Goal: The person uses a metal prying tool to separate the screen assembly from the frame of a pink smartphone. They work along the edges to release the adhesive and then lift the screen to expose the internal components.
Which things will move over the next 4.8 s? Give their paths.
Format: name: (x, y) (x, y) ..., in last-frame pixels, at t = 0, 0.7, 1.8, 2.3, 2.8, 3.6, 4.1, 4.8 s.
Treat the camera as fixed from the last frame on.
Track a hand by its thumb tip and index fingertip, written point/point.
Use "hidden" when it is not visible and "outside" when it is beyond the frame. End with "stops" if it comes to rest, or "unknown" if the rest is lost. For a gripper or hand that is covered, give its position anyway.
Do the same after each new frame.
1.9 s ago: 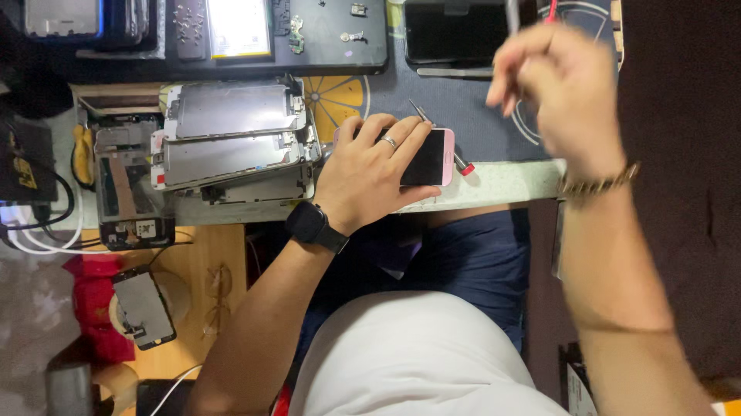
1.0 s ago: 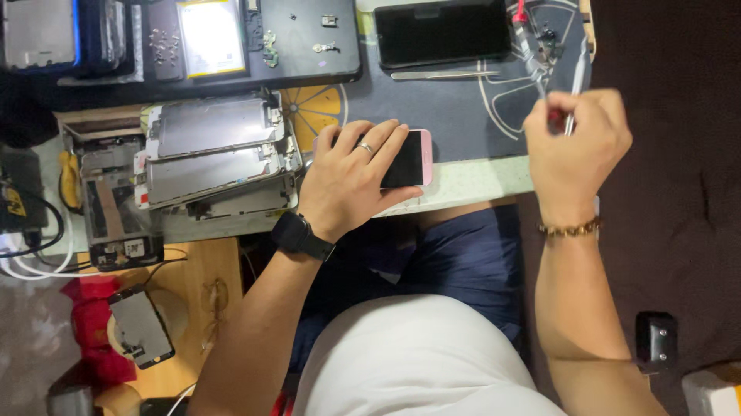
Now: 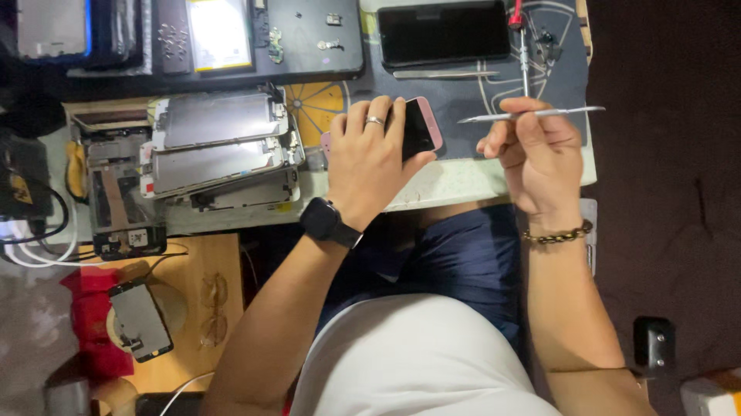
metal prying tool: (533, 113) (497, 104) (493, 108) (492, 103) (491, 103) (496, 100) (496, 100) (489, 93)
left hand: (430, 160)/(399, 98) (436, 162)/(403, 103) (430, 167)/(416, 111) (431, 164)/(410, 109) (433, 163)/(409, 104) (432, 162)/(417, 119) (433, 162)/(421, 123) (441, 191)/(433, 150)
right hand: (524, 119)/(506, 107) (470, 102)/(476, 96) (462, 110)/(474, 101) (462, 104)/(477, 93) stops

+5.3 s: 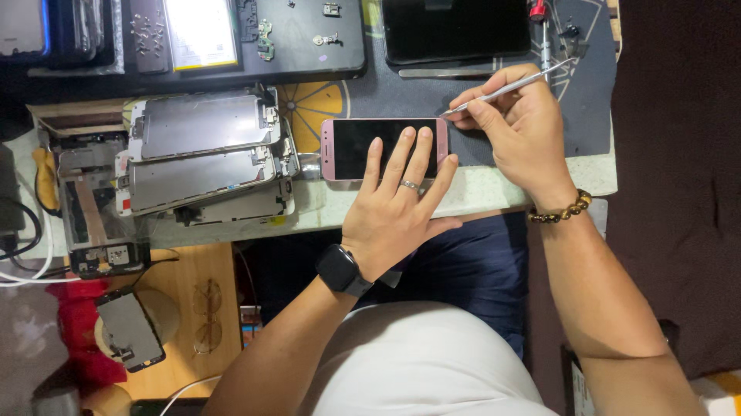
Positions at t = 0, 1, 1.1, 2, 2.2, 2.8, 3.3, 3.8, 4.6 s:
metal prying tool: (507, 88) (480, 78) (473, 80) (506, 117) (497, 117) (488, 105) (489, 103) (477, 106) (457, 85)
left hand: (457, 224)/(453, 156) (444, 217)/(447, 164) (444, 214)/(446, 165) (422, 199)/(411, 162) (425, 201)/(412, 164) (424, 200)/(411, 165) (424, 201)/(411, 165) (423, 200)/(412, 165) (431, 201)/(411, 166)
right hand: (478, 99)/(488, 86) (443, 97)/(456, 80) (439, 102)/(448, 88) (469, 127)/(482, 115) (464, 129)/(475, 114) (459, 129)/(461, 97) (462, 124)/(466, 85) (453, 124)/(451, 99) (423, 118)/(426, 103)

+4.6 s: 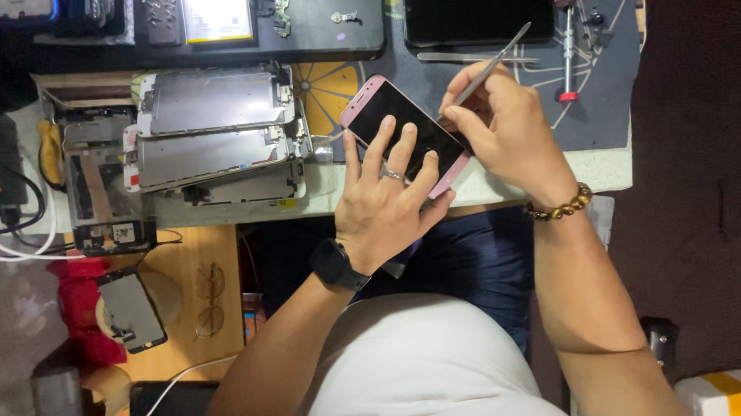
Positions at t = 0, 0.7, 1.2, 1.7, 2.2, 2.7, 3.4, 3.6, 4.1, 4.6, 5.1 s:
pink smartphone: (405, 138) (411, 150) (404, 157) (395, 163) stops
metal prying tool: (484, 73) (483, 73) (470, 62) (472, 69) (483, 77) (485, 76) (480, 65) (483, 65) (483, 68) (482, 66) (472, 62)
left hand: (448, 192)/(431, 155) (447, 213)/(438, 164) (451, 216)/(447, 171) (440, 192)/(425, 150) (431, 194)/(422, 139) (429, 194)/(421, 138) (427, 197)/(424, 140) (422, 202)/(426, 146) (417, 204)/(429, 145) stops
right hand: (446, 107)/(450, 91) (446, 108)/(452, 90) (432, 91)/(440, 76) (433, 97)/(442, 87) (438, 97)/(449, 85) (440, 98)/(451, 85) (439, 96)/(446, 85) (445, 95)/(450, 82) (449, 94)/(448, 79) (451, 95)/(451, 77) (441, 94)/(441, 79)

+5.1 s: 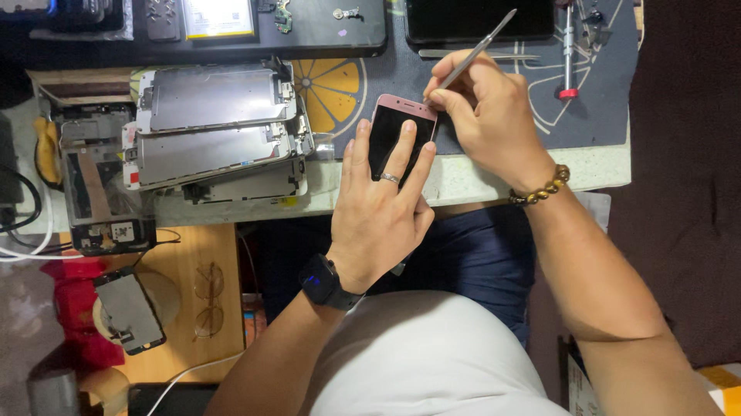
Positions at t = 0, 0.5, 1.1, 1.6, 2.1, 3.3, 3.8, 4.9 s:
pink smartphone: (393, 157) (392, 155) (390, 156) (394, 151) (403, 148) (423, 132) stops
metal prying tool: (470, 58) (474, 54) (469, 51) (482, 51) (482, 50) (561, 64) (577, 71) (583, 64)
left hand: (416, 197)/(431, 144) (416, 200)/(452, 165) (430, 194)/(437, 170) (421, 176)/(408, 169) (427, 175)/(411, 123) (440, 156)/(438, 108) (448, 163)/(447, 115) (444, 159)/(438, 109)
right hand: (440, 90)/(439, 74) (442, 86)/(442, 71) (436, 86)/(437, 70) (451, 91)/(451, 76) (461, 90)/(462, 74) (513, 82)/(516, 74) (518, 87)/(526, 75) (517, 89)/(526, 77)

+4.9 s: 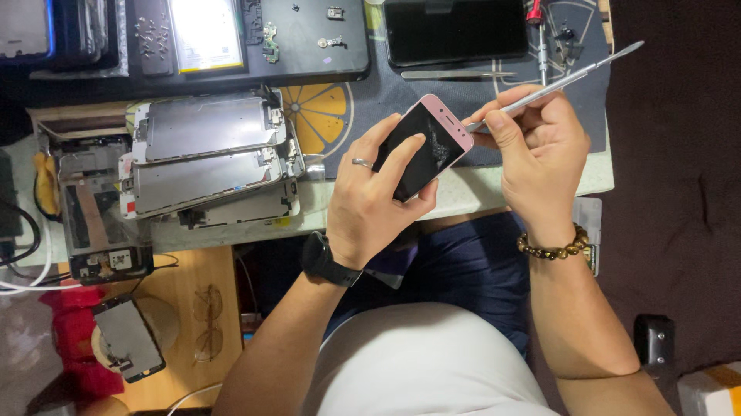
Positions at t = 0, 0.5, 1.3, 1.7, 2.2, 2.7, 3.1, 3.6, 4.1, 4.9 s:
metal prying tool: (552, 87) (548, 81) (535, 78) (532, 68) (536, 70) (529, 64) (543, 81) (568, 133) (573, 148) (546, 203)
left hand: (428, 179)/(418, 134) (429, 181)/(421, 134) (430, 183)/(425, 137) (430, 181)/(424, 135) (432, 183)/(426, 138) (432, 183)/(427, 139) (430, 188)/(437, 143) (422, 181)/(450, 145) (427, 186)/(445, 152) (422, 118)/(393, 104)
right hand: (492, 111)/(501, 100) (490, 110)/(497, 97) (485, 99)/(490, 89) (485, 96)/(489, 85) (483, 93)/(487, 82) (484, 89)/(488, 81) (497, 100)/(503, 89) (492, 143)/(504, 131) (492, 149)/(503, 143) (470, 177)/(487, 175)

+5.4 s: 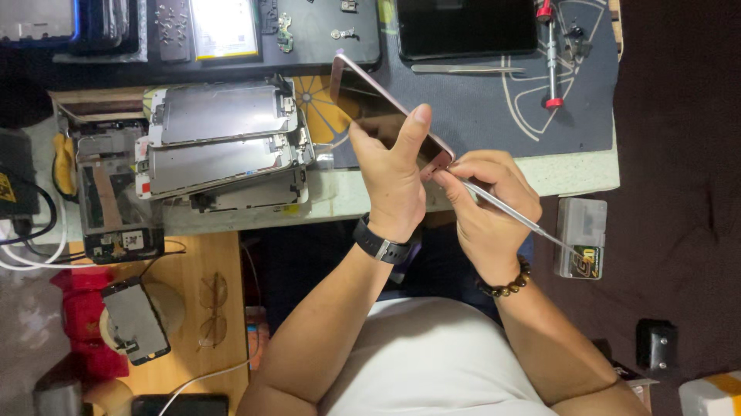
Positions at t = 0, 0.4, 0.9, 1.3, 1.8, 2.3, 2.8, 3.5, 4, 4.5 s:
metal prying tool: (515, 215) (503, 214) (509, 218) (513, 216) (515, 211) (519, 209) (529, 191) (539, 171) (543, 156) (544, 146)
left hand: (419, 115)/(390, 107) (421, 113)/(386, 99) (421, 111)/(387, 102) (420, 111)/(384, 96) (420, 110)/(384, 96) (420, 115)/(381, 95) (424, 117)/(379, 92) (421, 112)/(390, 95) (424, 115)/(395, 93) (419, 116)/(396, 97)
right hand: (440, 174)/(456, 169) (451, 172)/(465, 169) (449, 167)/(466, 167) (452, 166)/(465, 162) (448, 165)/(462, 157) (450, 168)/(464, 159) (450, 164)/(464, 153) (456, 163)/(466, 152) (459, 159)/(463, 152) (460, 152)/(464, 147)

